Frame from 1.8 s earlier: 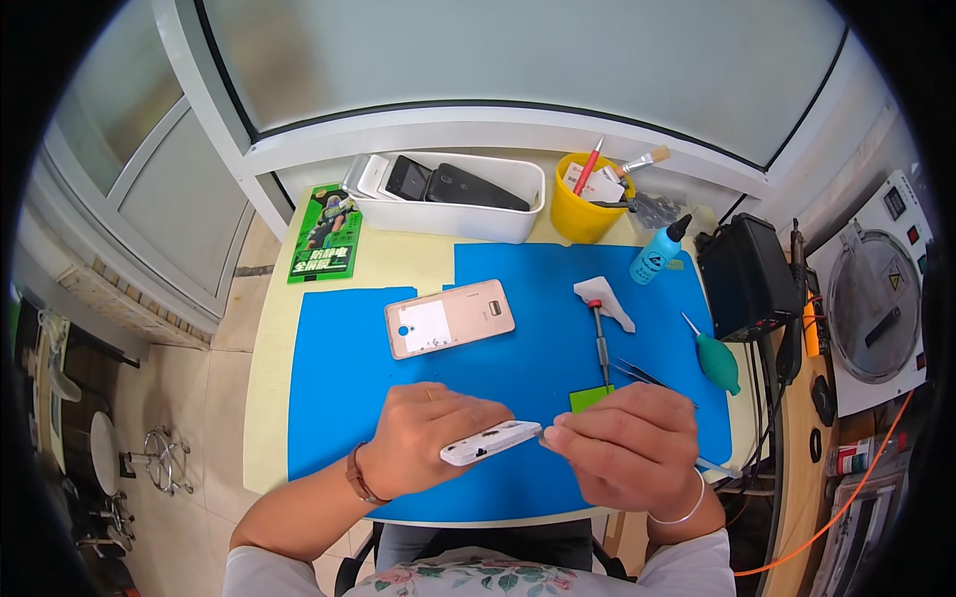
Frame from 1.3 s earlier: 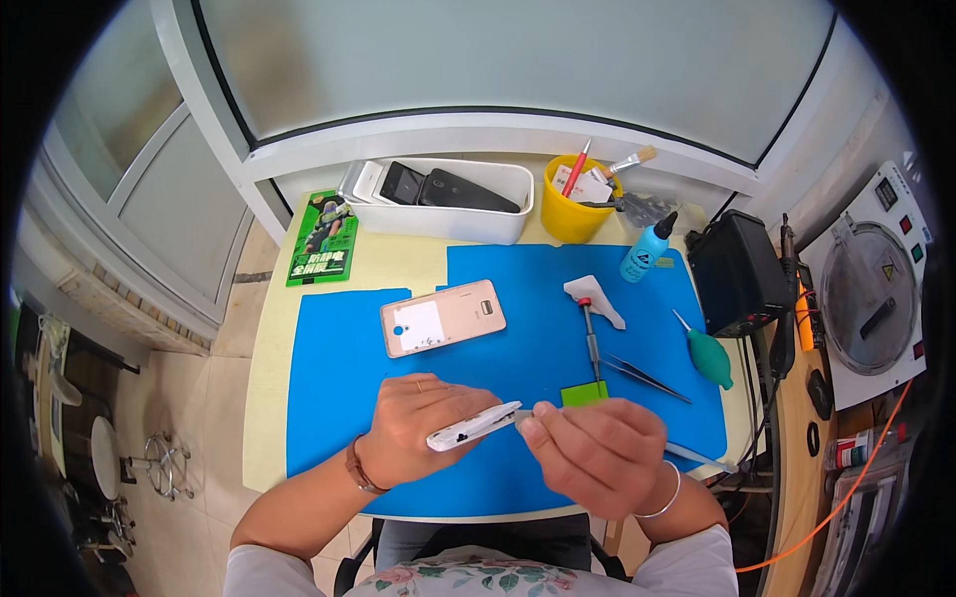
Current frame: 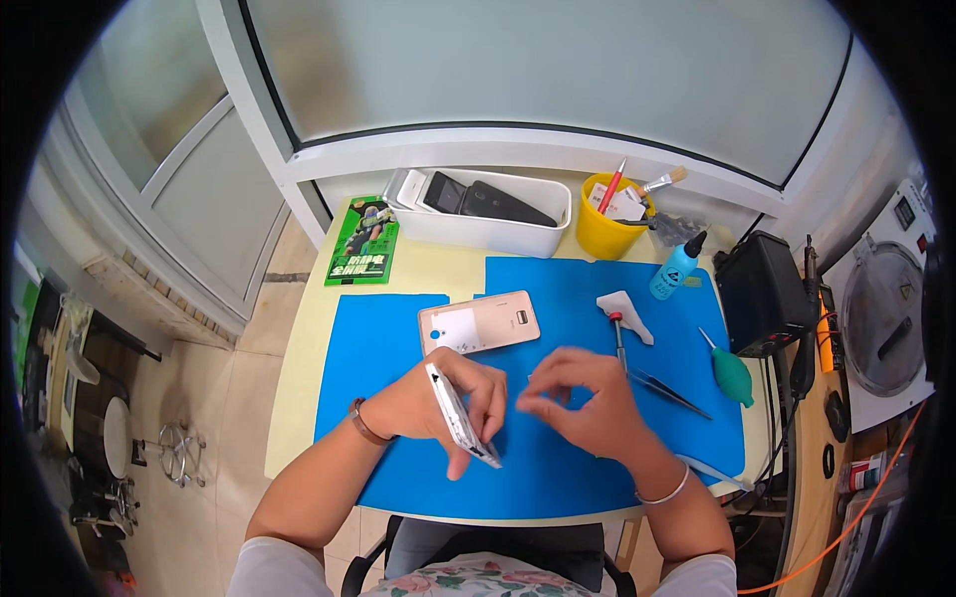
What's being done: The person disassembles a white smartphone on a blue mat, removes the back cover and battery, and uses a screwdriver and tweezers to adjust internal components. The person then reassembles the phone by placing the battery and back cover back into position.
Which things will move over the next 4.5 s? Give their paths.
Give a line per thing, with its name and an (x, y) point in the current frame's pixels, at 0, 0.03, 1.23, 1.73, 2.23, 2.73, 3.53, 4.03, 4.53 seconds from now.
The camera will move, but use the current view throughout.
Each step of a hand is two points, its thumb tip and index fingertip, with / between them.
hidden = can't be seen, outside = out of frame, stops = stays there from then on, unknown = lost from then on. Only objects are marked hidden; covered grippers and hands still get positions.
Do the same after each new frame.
white smartphone: (459, 418) (456, 418) (485, 379) (488, 362) (495, 364) (475, 344) (473, 350) stops
left hand: (465, 486)/(459, 434) (463, 484)/(455, 429) (524, 424)/(512, 309) (520, 400)/(502, 304) (512, 404)/(507, 310) (472, 361)/(465, 299) (475, 370)/(466, 310) (485, 367)/(475, 311) (469, 377)/(473, 272)
right hand: (518, 406)/(522, 381) (516, 424)/(516, 397) (503, 435)/(508, 424) (509, 411)/(517, 397) (516, 408)/(524, 399) (531, 399)/(540, 370) (521, 403)/(520, 363) (535, 389)/(522, 366) (541, 415)/(539, 380)

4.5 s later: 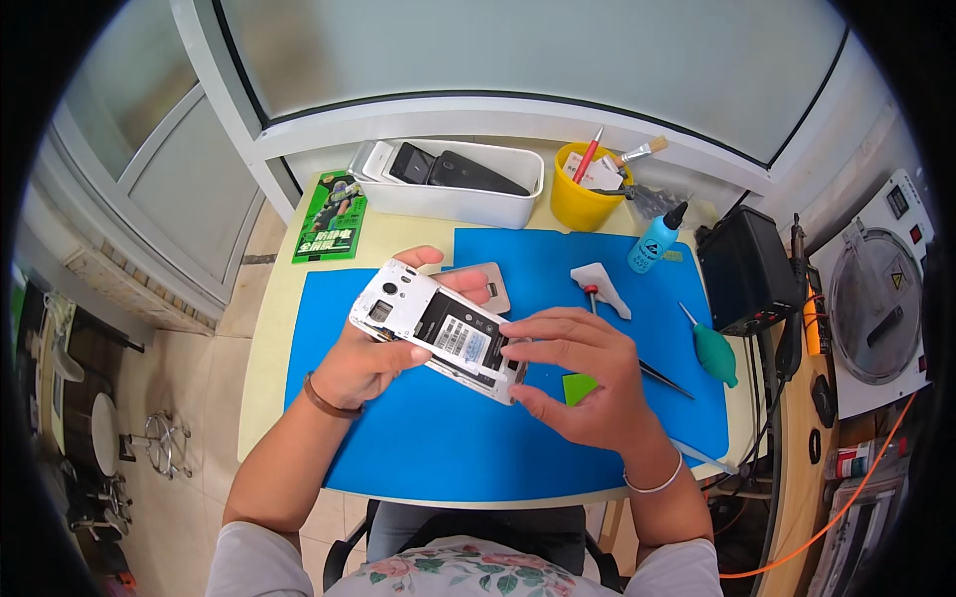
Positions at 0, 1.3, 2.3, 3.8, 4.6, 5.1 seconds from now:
white smartphone: (441, 328) (459, 366) (457, 348) (461, 364) (440, 355) (442, 353)
left hand: (432, 352)/(438, 242) (438, 352)/(481, 293) (453, 374)/(496, 283) (408, 281)/(501, 302) (369, 275)/(492, 295) (381, 274)/(484, 297)
right hand: (511, 392)/(507, 355) (486, 469)/(491, 422) (474, 444)/(482, 402) (488, 443)/(490, 430) (478, 434)/(486, 415) (475, 432)/(484, 405)

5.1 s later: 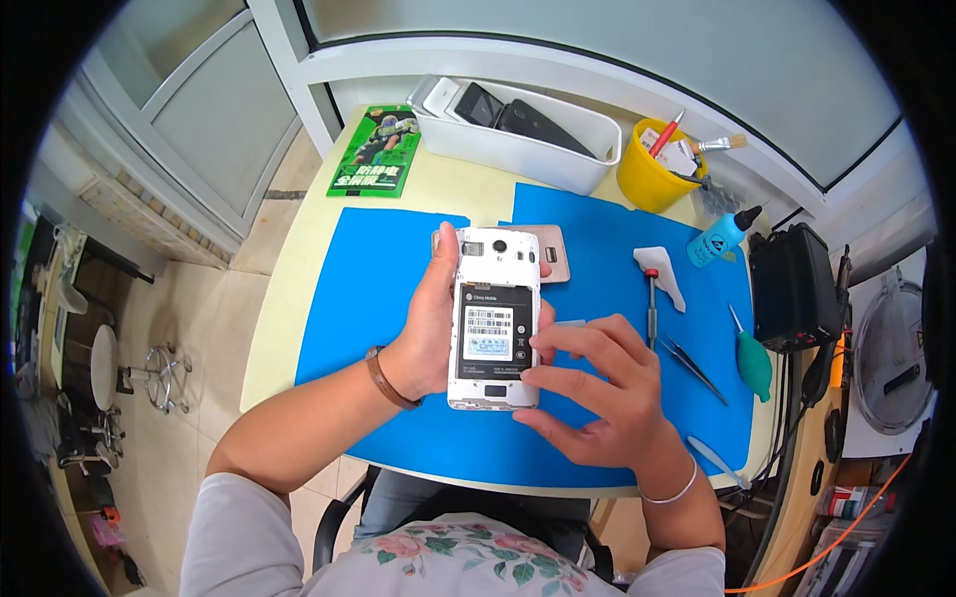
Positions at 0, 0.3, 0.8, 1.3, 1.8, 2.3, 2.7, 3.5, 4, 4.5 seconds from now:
white smartphone: (494, 318) (493, 314) (493, 313) (492, 313) (491, 311) (514, 338) (529, 347) (534, 359) (524, 370) (525, 362)
pink phone back cover: (548, 252) (548, 252) (548, 252) (548, 252) (548, 252) (513, 250) stops
left hand: (433, 220)/(547, 262) (427, 219)/(546, 260) (427, 220)/(538, 258) (421, 218)/(539, 254) (414, 223)/(527, 245) (516, 282)/(524, 280) (516, 328)/(535, 268) (515, 345)/(547, 287) (480, 365)/(540, 339) (489, 363)/(540, 331)
right hand: (517, 411)/(535, 383) (520, 410)/(535, 381) (523, 406)/(537, 375) (523, 408)/(537, 377) (537, 370)/(528, 361) (554, 389)/(557, 376) (565, 380)/(568, 370) (557, 361)/(573, 390) (553, 376)/(569, 394) (525, 428)/(501, 405)

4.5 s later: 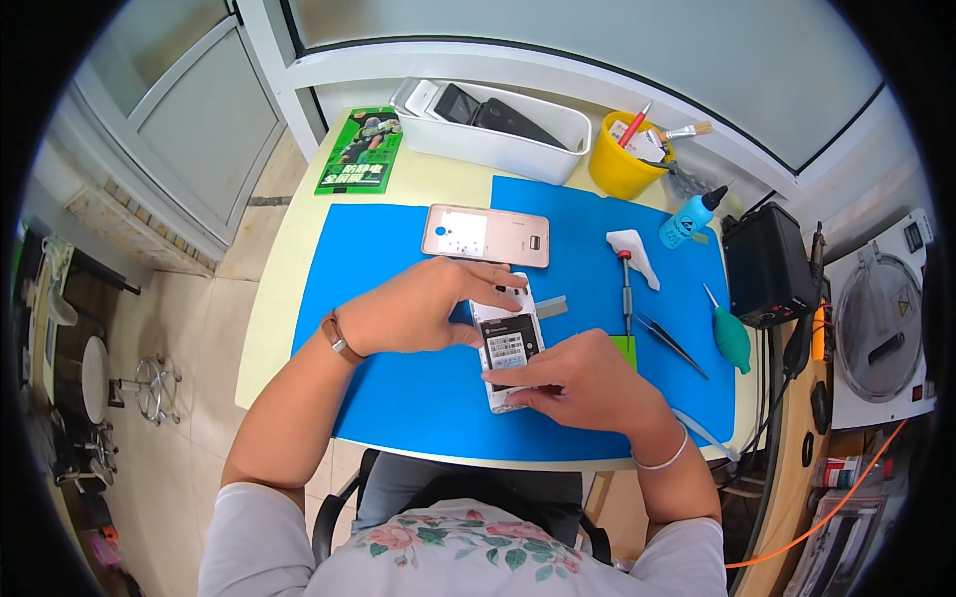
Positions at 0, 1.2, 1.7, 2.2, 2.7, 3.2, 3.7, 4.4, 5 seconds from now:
red-capped precision screwdriver: (627, 294) (627, 294) (627, 294) (627, 294) (627, 294) (627, 283) (649, 268) (569, 321) (523, 384)
left hand: (473, 345)/(520, 311) (485, 355)/(519, 316) (486, 355)/(521, 314) (493, 351)/(526, 311) (493, 327)/(527, 307) (499, 336)/(523, 296) (494, 312)/(522, 297) stops
right hand: (511, 405)/(487, 383) (522, 402)/(507, 387) (536, 410)/(526, 386) (526, 408)/(524, 388) (630, 274)/(643, 268) (616, 282)/(634, 290) (662, 239)/(645, 244) (539, 337)/(584, 286) (495, 409)/(519, 370)

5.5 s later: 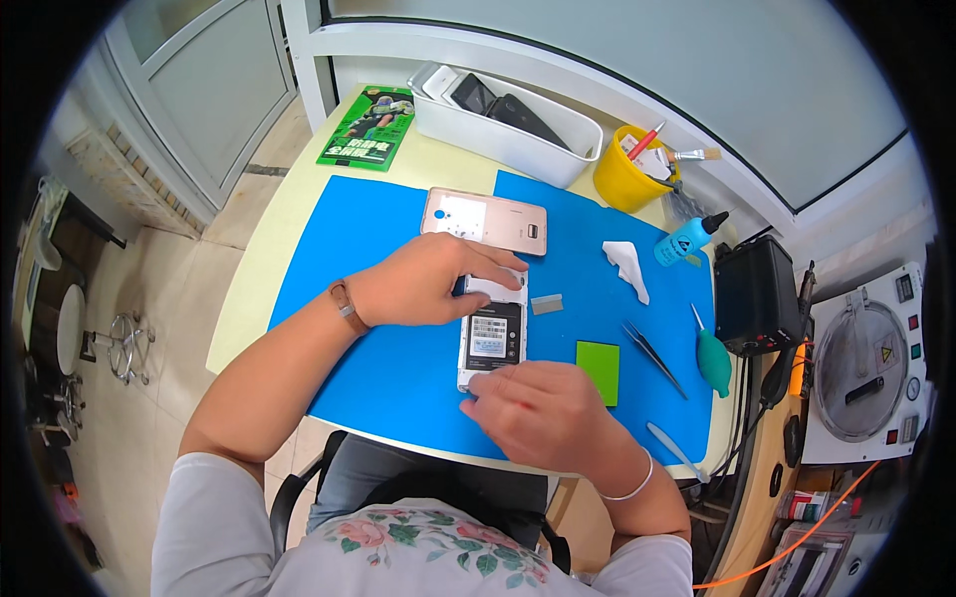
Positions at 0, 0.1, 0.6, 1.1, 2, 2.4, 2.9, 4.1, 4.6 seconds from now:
red-capped precision screwdriver: (511, 405) (512, 410) (481, 384) (489, 378) (502, 366) (485, 372) stops
right hand: (460, 412)/(479, 406) (456, 413)/(479, 413) (484, 394)/(481, 385) (470, 404)/(485, 390) (469, 377)/(487, 359) (465, 394)/(484, 373) (464, 387)/(491, 372) (464, 396)/(481, 371) (468, 397)/(485, 372)

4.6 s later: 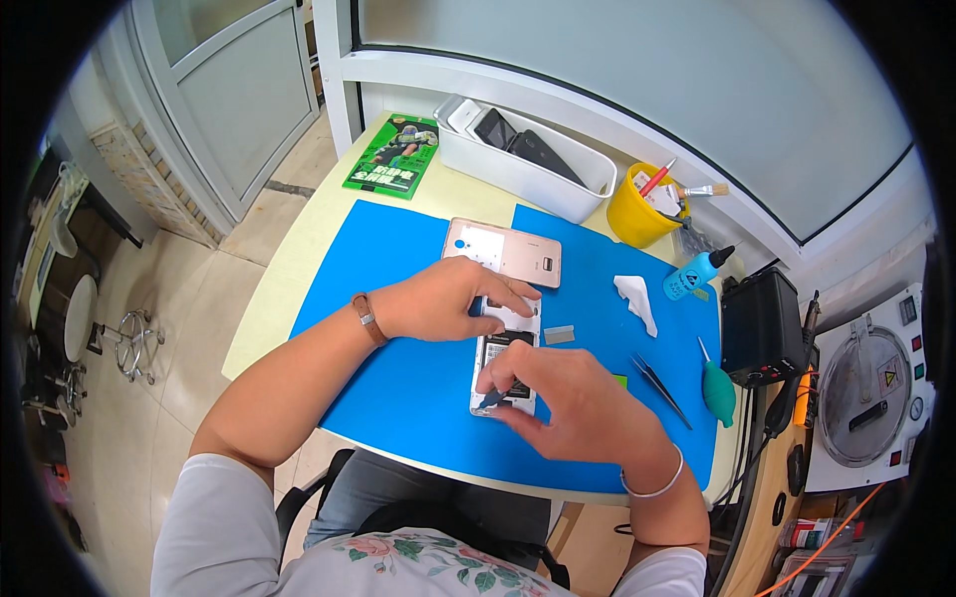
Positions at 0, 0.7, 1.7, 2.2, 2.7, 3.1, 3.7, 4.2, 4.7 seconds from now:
red-capped precision screwdriver: (494, 398) (513, 386) (582, 310) (615, 273) (605, 275) (613, 268) (652, 276) (609, 301) (620, 320)
tiny phone screw: hidden hidden (509, 341) (532, 293) (520, 290) hidden hidden hidden hidden
left hand: (497, 331)/(530, 319) (496, 331)/(529, 319) (513, 315)/(529, 295) (521, 318)/(524, 310) (517, 298)/(519, 290) (487, 260)/(486, 254) (481, 252)/(479, 247) (485, 261)/(482, 257) (485, 261)/(482, 258)
right hand: (480, 419)/(499, 395) (486, 408)/(500, 383) (549, 327)/(596, 294) (580, 272)/(625, 260) (569, 271)/(611, 261) (586, 261)/(626, 254) (617, 265)/(634, 255) (595, 300)/(605, 289) (495, 435)/(481, 307)

